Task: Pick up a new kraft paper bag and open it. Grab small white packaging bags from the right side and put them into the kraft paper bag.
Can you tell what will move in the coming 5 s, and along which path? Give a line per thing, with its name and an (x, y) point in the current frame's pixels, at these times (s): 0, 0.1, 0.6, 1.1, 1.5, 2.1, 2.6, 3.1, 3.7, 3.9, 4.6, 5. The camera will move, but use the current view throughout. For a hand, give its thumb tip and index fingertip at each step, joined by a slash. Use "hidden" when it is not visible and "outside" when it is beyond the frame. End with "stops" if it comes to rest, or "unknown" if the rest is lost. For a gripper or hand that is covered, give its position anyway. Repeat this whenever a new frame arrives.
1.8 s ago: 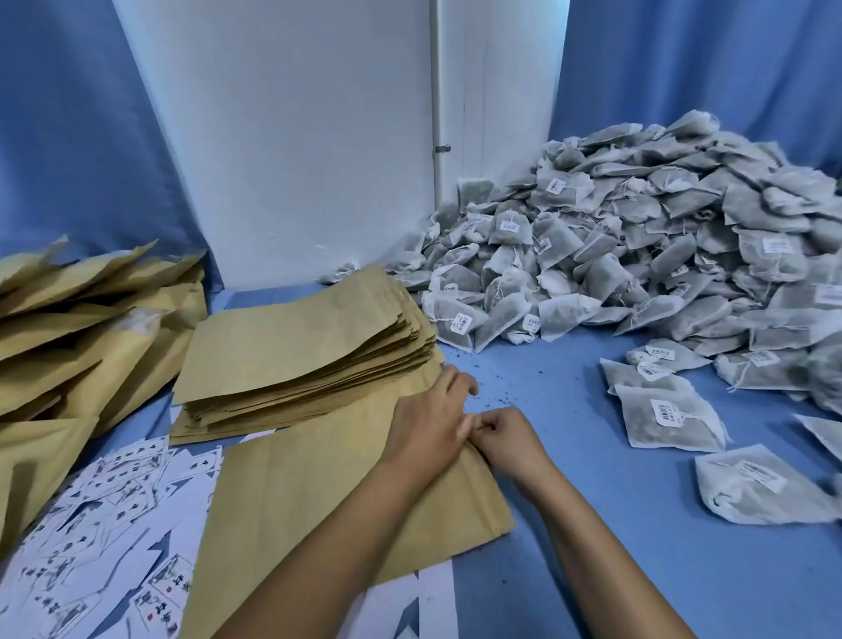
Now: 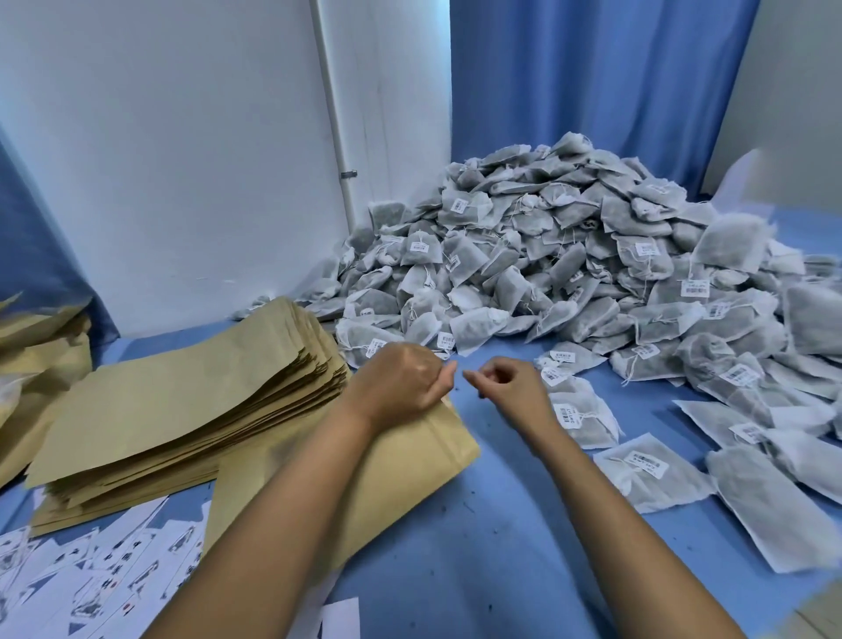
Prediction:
kraft paper pouch with window: (335, 487) (337, 480) (360, 469) (355, 464) (332, 487) (277, 508) (300, 508) (381, 485) (420, 502) (419, 492) (352, 457) (346, 407)
bunch of white sachets: (576, 398) (563, 399) (542, 380) (511, 397) (504, 396) (472, 434) hidden hidden hidden hidden hidden hidden
bunch of white sachets: (710, 490) (710, 490) (710, 490) (710, 490) (710, 490) (710, 490) (710, 490) (710, 490) (687, 483) (653, 473) hidden hidden
left hand: (452, 357)/(423, 385) (450, 355)/(418, 385) (473, 350)/(441, 378) (465, 346)/(434, 376) (448, 354)/(421, 387) (388, 350)/(390, 399) (423, 369)/(411, 410) (535, 371)/(511, 402) (578, 381)/(543, 409) (545, 358)/(515, 390) (432, 288)/(417, 347) (329, 232)/(342, 299)
right hand: (463, 378)/(467, 386) (513, 403)/(539, 373) (509, 363)/(552, 332) (495, 398)/(493, 377) (490, 416)/(500, 388) (429, 446)/(421, 432) (397, 439)/(383, 424) (482, 435)/(470, 429) (591, 465)/(661, 435) (603, 456)/(638, 438) (423, 413)/(413, 407) (393, 312)/(417, 297)

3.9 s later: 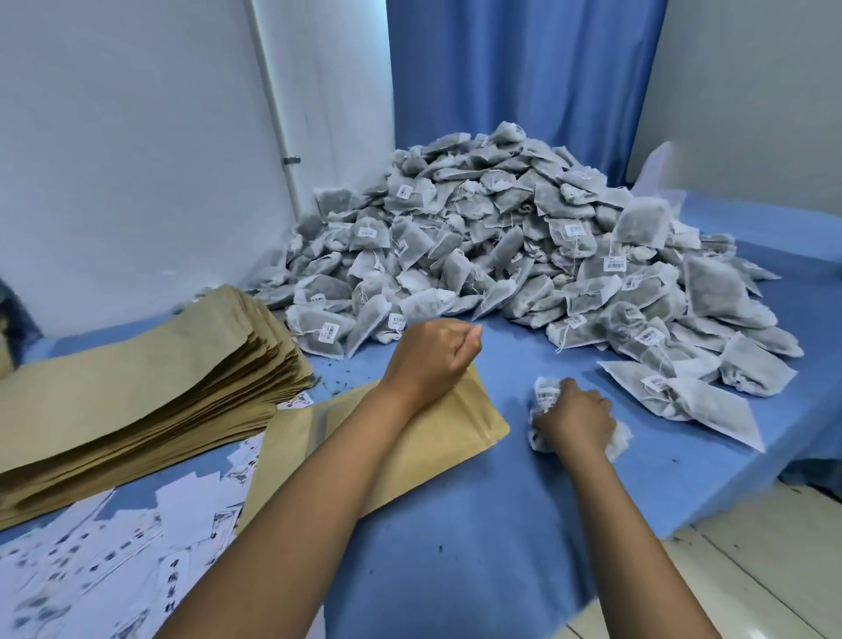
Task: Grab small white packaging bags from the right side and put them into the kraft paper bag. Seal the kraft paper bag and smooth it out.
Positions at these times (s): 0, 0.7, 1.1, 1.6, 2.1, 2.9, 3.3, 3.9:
kraft paper pouch with window: (368, 451) (301, 420) (294, 376) (264, 240) (180, 378) (176, 390) (178, 377) (176, 388)
left hand: (476, 322)/(452, 353) (370, 259)/(359, 316) (266, 206)/(282, 270) (125, 202)/(118, 173) (166, 425)/(176, 422) (213, 450)/(207, 434) (200, 461)/(177, 443) (180, 443)/(167, 431)
right hand: (536, 413)/(565, 395) (371, 383)/(362, 379) (336, 285)/(359, 273) (329, 214)/(317, 191) (278, 391)/(262, 357) (283, 383)/(286, 392) (248, 405)/(268, 416) (261, 387)/(267, 419)

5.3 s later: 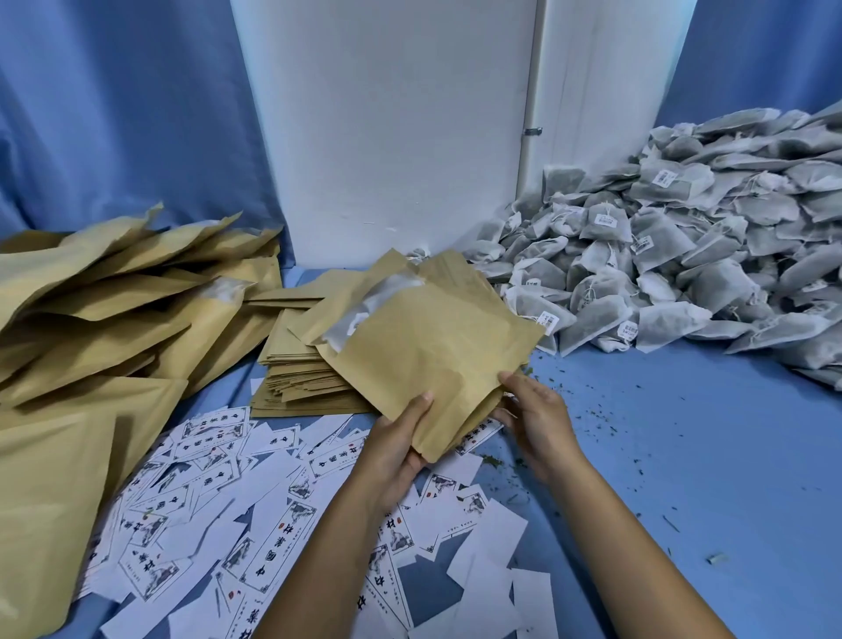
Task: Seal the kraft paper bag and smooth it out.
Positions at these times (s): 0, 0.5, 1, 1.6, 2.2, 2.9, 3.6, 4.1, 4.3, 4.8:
kraft paper pouch with window: (421, 353) (424, 345) (422, 349) (434, 352) (424, 349) (420, 354) (419, 351) (437, 353) (443, 354) (407, 300)
left hand: (433, 395)/(437, 398) (451, 426)/(444, 418) (448, 418)/(438, 405) (461, 435)/(455, 421) (460, 438)/(458, 435) (454, 431)/(449, 429) (452, 429)/(438, 432) (448, 425)/(440, 420) (443, 438)/(433, 423) (359, 357)/(352, 337)
right hand: (499, 375)/(490, 384) (500, 390)/(497, 394) (475, 399)/(489, 416) (498, 383)/(494, 384) (459, 412)/(465, 421) (476, 401)/(472, 404) (452, 424)/(453, 428) (501, 381)/(496, 388) (535, 369)/(532, 380) (494, 337)/(499, 322)

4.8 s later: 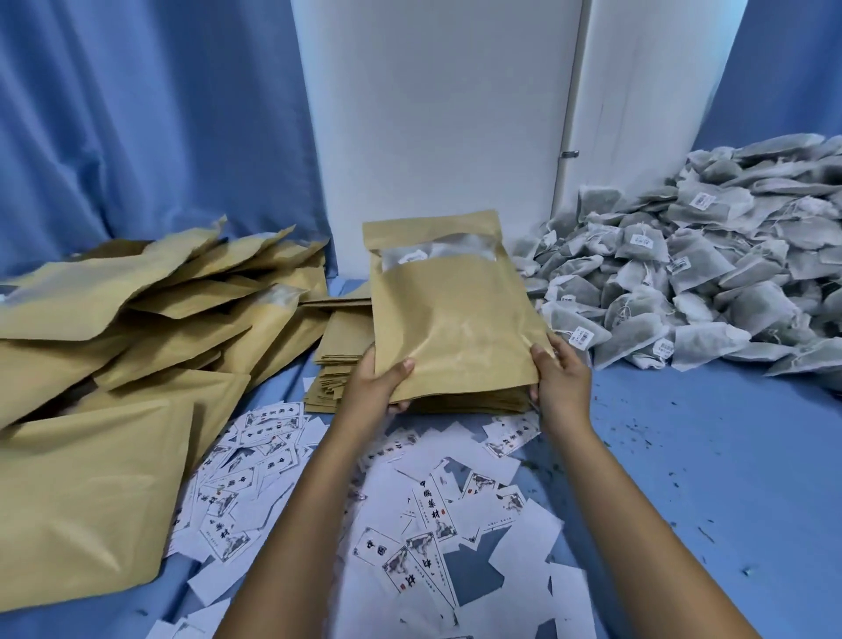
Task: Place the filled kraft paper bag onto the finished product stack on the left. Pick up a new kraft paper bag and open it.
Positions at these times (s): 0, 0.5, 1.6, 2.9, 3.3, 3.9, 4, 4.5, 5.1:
kraft paper pouch with window: (450, 310) (198, 268) (91, 304) stops
kraft paper pouch with window: hidden hidden hidden (441, 365) (434, 384) (444, 402) (446, 403) (465, 407) (506, 494)
flat empty kraft paper pouch: (335, 300) (335, 300) (335, 300) (347, 304) (373, 316) (377, 296) (397, 299) (406, 336) (421, 319)
left hand: (410, 359)/(404, 341) (107, 354)/(100, 344) (143, 355)/(172, 350) (261, 361)/(272, 351) (300, 370)/(312, 349) (307, 360)/(298, 326) (309, 369)/(310, 329) (324, 350)/(305, 343) (497, 357)/(486, 373)
right hand: (533, 347)/(537, 333) (286, 290)/(284, 278) (387, 307)/(372, 263) (423, 418)/(411, 344) (430, 444)/(403, 352) (435, 440)/(405, 386) (437, 426)/(416, 385) (554, 367)/(551, 365) (589, 407)/(580, 405)

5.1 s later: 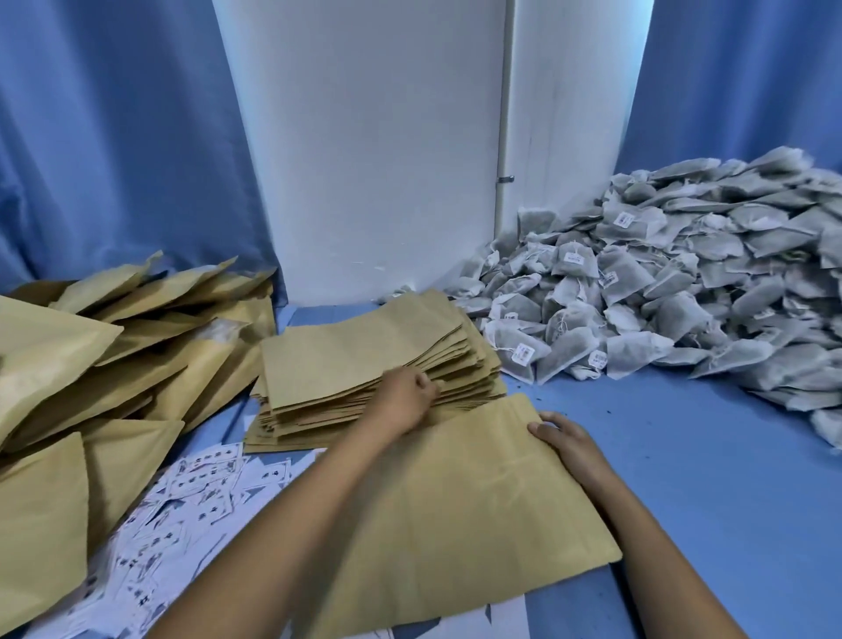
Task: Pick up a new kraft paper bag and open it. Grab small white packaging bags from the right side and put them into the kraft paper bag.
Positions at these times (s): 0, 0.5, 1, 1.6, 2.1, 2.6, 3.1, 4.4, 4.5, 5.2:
kraft paper pouch with window: (454, 520) (435, 525) (440, 528) (455, 503) (461, 484) (465, 452) (507, 433) (574, 410) (567, 409) (548, 414)
left hand: (438, 382)/(428, 399) (522, 416)/(535, 440) (526, 424)/(530, 446) (554, 420)/(554, 416) (573, 407)/(551, 426) (641, 383)/(600, 404) (665, 354)/(629, 362) (703, 342)/(659, 351) (697, 341)/(653, 350) (650, 322)/(610, 335)
right hand: (528, 425)/(521, 423) (520, 430)/(508, 424) (527, 447)/(510, 405) (558, 439)/(556, 452) (578, 445)/(574, 453) unknown

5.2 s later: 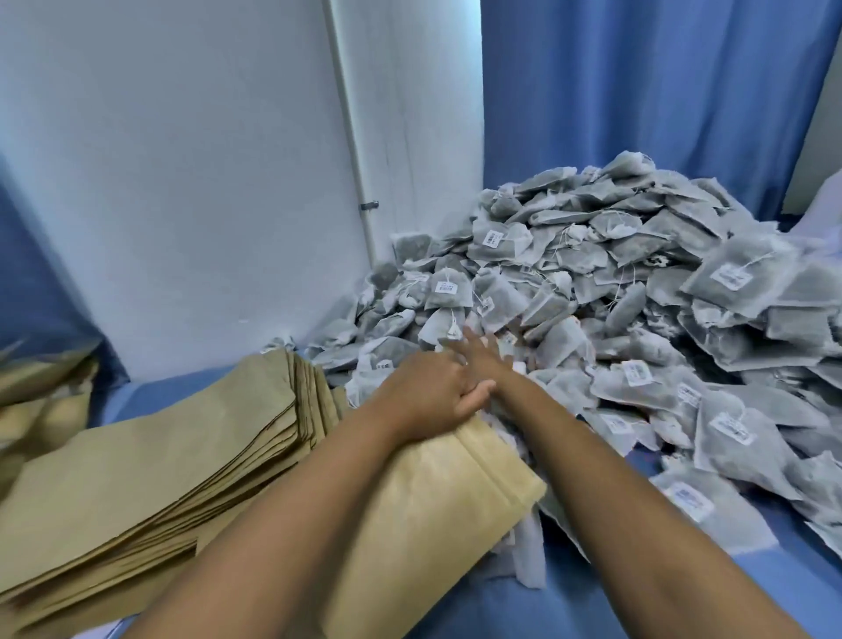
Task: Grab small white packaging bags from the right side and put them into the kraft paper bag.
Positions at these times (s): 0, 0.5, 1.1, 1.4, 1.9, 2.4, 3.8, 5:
kraft paper pouch with window: (375, 534) (308, 554) outside outside (123, 636) outside outside outside
bunch of white sachets: hidden hidden hidden outside outside outside outside (466, 616)
left hand: (494, 378)/(448, 404) (462, 387)/(407, 422) (328, 516)/(303, 543) (313, 503)/(309, 528) (322, 523)/(295, 563) (332, 485)/(301, 520) (219, 497)/(217, 555) (254, 507)/(231, 561)
right hand: (446, 373)/(446, 343) (454, 445)/(455, 456) (414, 469)/(425, 501) (414, 461)/(418, 500) (334, 525)/(305, 555) (314, 531)/(302, 559) (238, 631)/(225, 610) (440, 573)/(448, 569)

